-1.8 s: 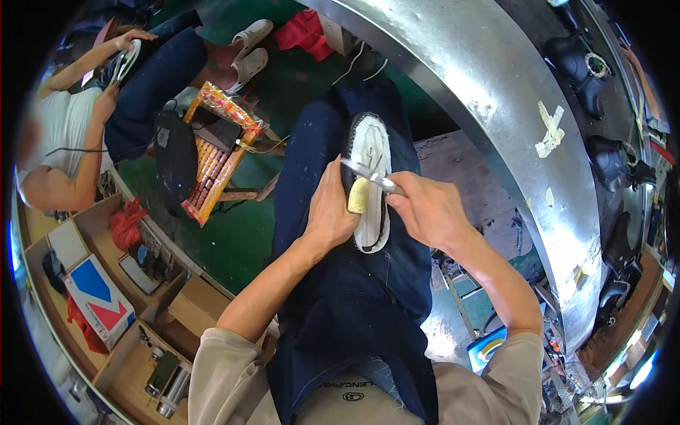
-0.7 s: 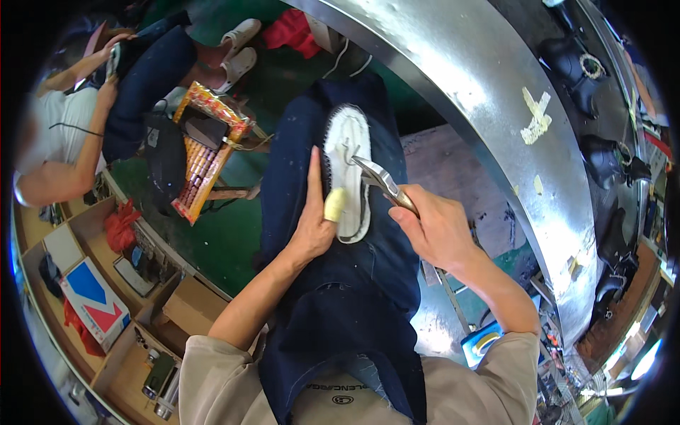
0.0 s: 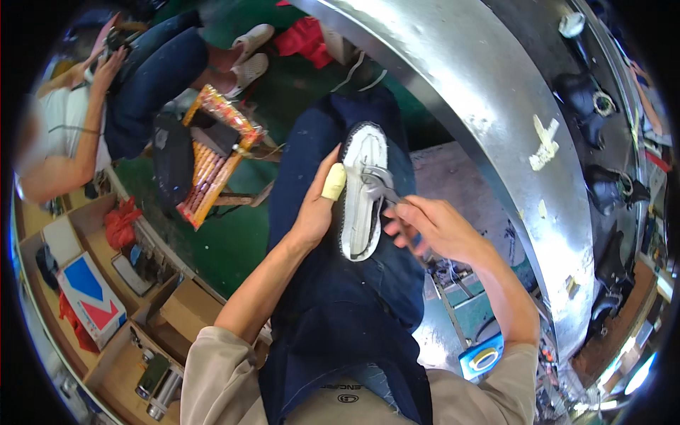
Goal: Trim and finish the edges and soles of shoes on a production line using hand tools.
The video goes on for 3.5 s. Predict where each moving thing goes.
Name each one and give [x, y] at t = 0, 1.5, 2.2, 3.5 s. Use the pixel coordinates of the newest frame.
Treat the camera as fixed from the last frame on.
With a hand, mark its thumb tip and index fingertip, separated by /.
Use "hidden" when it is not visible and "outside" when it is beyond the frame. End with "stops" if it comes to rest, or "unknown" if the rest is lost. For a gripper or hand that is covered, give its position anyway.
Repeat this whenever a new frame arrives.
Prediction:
metal lasting pliers: [393, 202] [415, 195] [428, 188] [361, 225]
black ankle boot with white insole: [362, 191] [331, 198] [329, 231] [357, 187]
left hand: [345, 177]/[339, 147] [283, 154]/[329, 143] [296, 266]/[305, 205] [330, 203]/[350, 197]
right hand: [397, 209]/[389, 220] [410, 199]/[405, 204] [424, 194]/[415, 198] [365, 240]/[381, 238]

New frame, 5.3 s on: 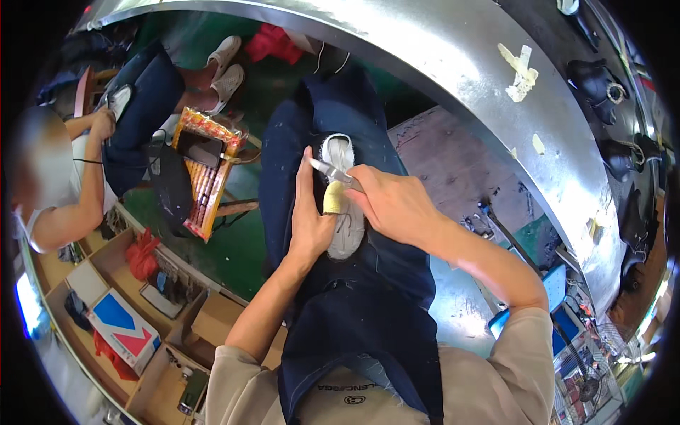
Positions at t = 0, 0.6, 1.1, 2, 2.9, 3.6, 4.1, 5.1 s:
metal lasting pliers: [342, 176] [393, 164] [473, 71] [482, 77] stops
black ankle boot with white insole: [342, 197] [328, 187] [326, 203] [306, 192] outside [552, 4] stops
black ankle boot with white insole: [576, 17] [576, 17] [576, 17] [576, 17] [576, 17] [586, 34] hidden [324, 186]
left hand: [334, 189]/[306, 151] [345, 164]/[312, 122] [343, 243]/[313, 207] [273, 200]/[333, 186] [257, 178]/[251, 157] [265, 176]/[265, 160] [250, 150]/[266, 139] [310, 151]/[301, 116]
right hand: [347, 190]/[361, 181] [390, 181]/[388, 182] [478, 92]/[486, 67] [359, 171]/[328, 170] outside/[556, 5] [600, 48]/[601, 58] unknown

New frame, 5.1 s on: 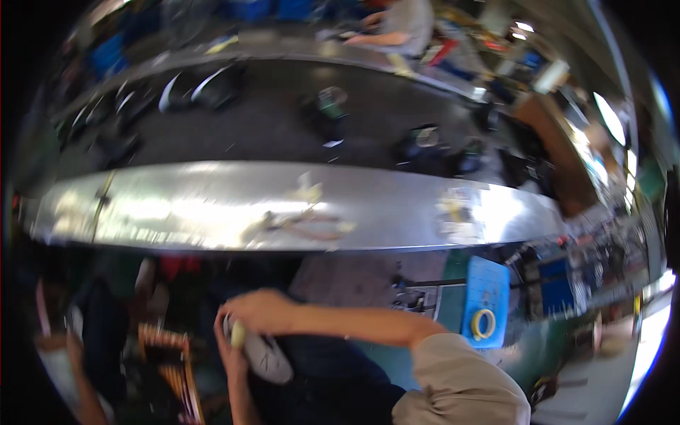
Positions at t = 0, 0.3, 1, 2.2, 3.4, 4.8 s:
metal lasting pliers: [297, 225] [297, 225] [265, 332] [248, 314] [287, 349] [291, 357]
black ankle boot with white insole: [260, 348] [256, 345] [253, 350] [256, 349] [271, 336] [264, 339]
left hand: [239, 330]/[222, 310] [243, 327]/[225, 309] [244, 336]/[228, 321] [241, 332]/[225, 314] [262, 358]/[250, 346] [278, 364]/[256, 353]
right hand: [236, 318]/[227, 309] [301, 236]/[299, 211] [271, 342]/[281, 353] [259, 328]/[267, 325] [317, 340]/[314, 334] [313, 360]/[323, 354]

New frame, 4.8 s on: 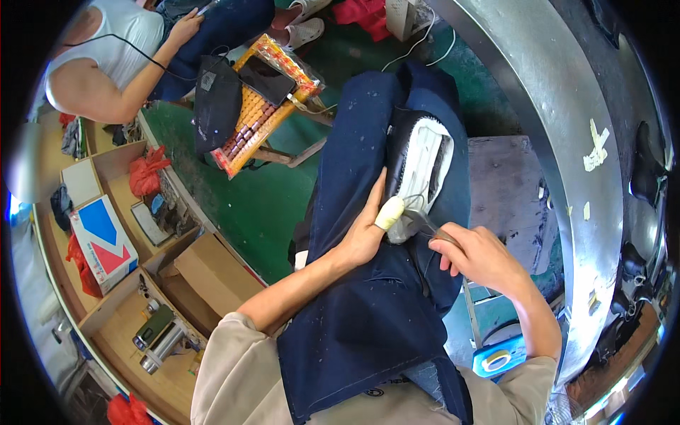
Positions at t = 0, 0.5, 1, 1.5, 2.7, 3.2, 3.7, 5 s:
metal lasting pliers: [430, 226] [443, 185] [429, 171] [418, 158] [451, 143] [441, 180] [434, 155] [410, 165]
black ankle boot with white insole: [419, 175] [413, 180] [405, 175] [405, 179] [383, 164] [412, 153] [419, 152] [407, 158]
left hand: [398, 207]/[385, 170] [384, 179]/[387, 145] [397, 152]/[394, 119] [410, 176]/[396, 124] [381, 119]/[385, 110] [388, 113]/[407, 117] [395, 133]/[400, 111] [380, 139]/[387, 121]
right hand: [436, 247]/[444, 251] [439, 206]/[453, 201] [428, 191]/[436, 194] [422, 170]/[437, 165] [444, 156]/[442, 162] [442, 194]/[444, 196] [437, 176]/[444, 174] [413, 178]/[426, 173]

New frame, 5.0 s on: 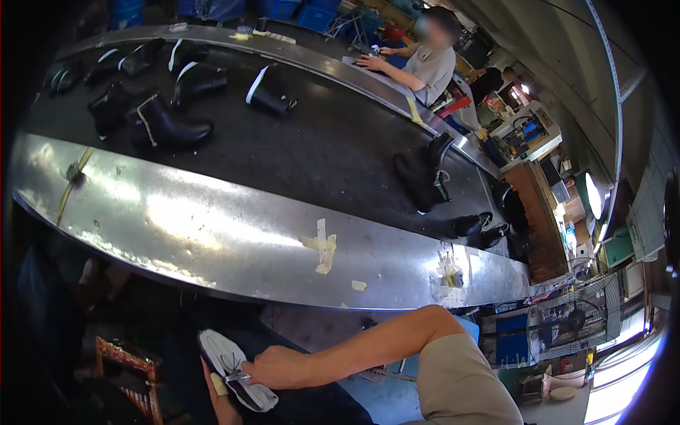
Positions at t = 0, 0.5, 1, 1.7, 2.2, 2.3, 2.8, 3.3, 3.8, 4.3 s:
metal lasting pliers: [240, 375] [238, 370] [237, 362] [242, 349] [235, 345] [238, 353] [252, 381] [265, 374] [253, 378] [251, 359]
black ankle boot with white insole: [236, 370] [224, 360] [223, 357] [237, 352] [234, 355] [235, 356] [225, 365] [228, 363] [237, 359] [234, 365]
left hand: [209, 377]/[203, 355] [214, 368]/[200, 354] [212, 362]/[200, 353] [239, 356]/[209, 344] [236, 359]/[206, 349] [235, 361]/[204, 352] [224, 364]/[205, 356] [236, 378]/[199, 362] [267, 387]/[206, 356] [204, 357]/[206, 340]
right hand: [250, 380]/[254, 369] [239, 379]/[250, 373] [241, 369]/[251, 375] [250, 359]/[247, 345] [248, 358]/[251, 346] [247, 359]/[252, 347] [269, 389]/[276, 373] [275, 380]/[289, 379] [267, 386]/[267, 374] [252, 360]/[263, 366]

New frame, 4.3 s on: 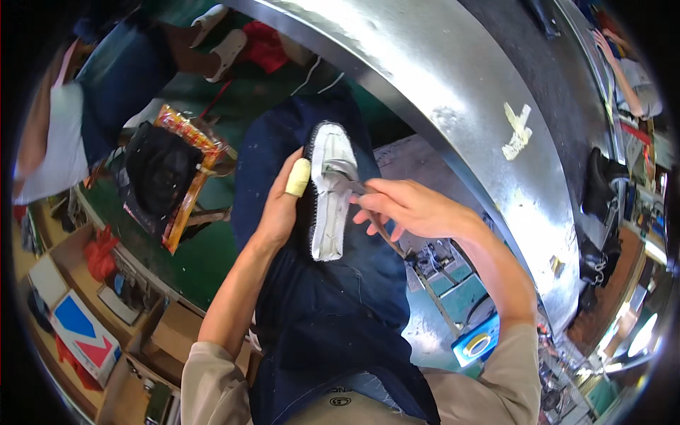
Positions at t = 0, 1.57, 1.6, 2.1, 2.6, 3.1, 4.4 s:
metal lasting pliers: [363, 197] [370, 168] [374, 172] [461, 166] [505, 127] stops
black ankle boot with white insole: [330, 191] [307, 180] [302, 184] [332, 183] [330, 166] [322, 164] [582, 141]
left hand: [304, 163]/[316, 147] [301, 172]/[294, 159] [287, 172]/[297, 163] [290, 170]/[327, 179] [293, 161]/[329, 168] [279, 148]/[328, 158] [259, 179]/[269, 174]
right hand: [364, 199]/[366, 212] [373, 177]/[373, 185] [376, 181]/[374, 188] [445, 173]/[445, 170] [414, 197]/[413, 181] [344, 264]/[363, 217] [540, 36]/[536, 42]

